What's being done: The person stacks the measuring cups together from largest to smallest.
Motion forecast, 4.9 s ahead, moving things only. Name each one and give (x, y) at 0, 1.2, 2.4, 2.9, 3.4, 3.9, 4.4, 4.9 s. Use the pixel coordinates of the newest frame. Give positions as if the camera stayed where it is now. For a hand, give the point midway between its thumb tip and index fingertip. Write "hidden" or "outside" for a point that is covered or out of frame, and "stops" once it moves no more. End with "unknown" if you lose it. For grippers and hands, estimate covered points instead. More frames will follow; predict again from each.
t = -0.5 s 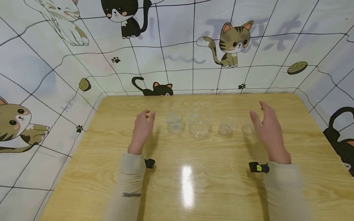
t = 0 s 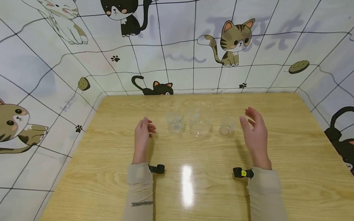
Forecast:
left hand: (151, 120) (155, 124) (175, 130) (181, 130) (186, 129) stops
right hand: (248, 112) (234, 113) (216, 119) (214, 119) (213, 120) (211, 121) stops

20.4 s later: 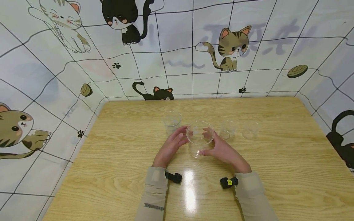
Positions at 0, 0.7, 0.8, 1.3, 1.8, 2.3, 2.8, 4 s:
left hand: (188, 131) (185, 129) (183, 129) (176, 127) (167, 126) (162, 123) (162, 122) (168, 119)

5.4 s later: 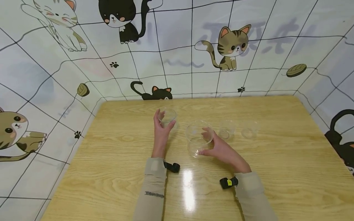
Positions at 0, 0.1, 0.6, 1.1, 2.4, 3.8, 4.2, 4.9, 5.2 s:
medium clear measuring cup: (168, 120) (168, 120) (169, 120) (170, 121) (170, 123) (174, 124) stops

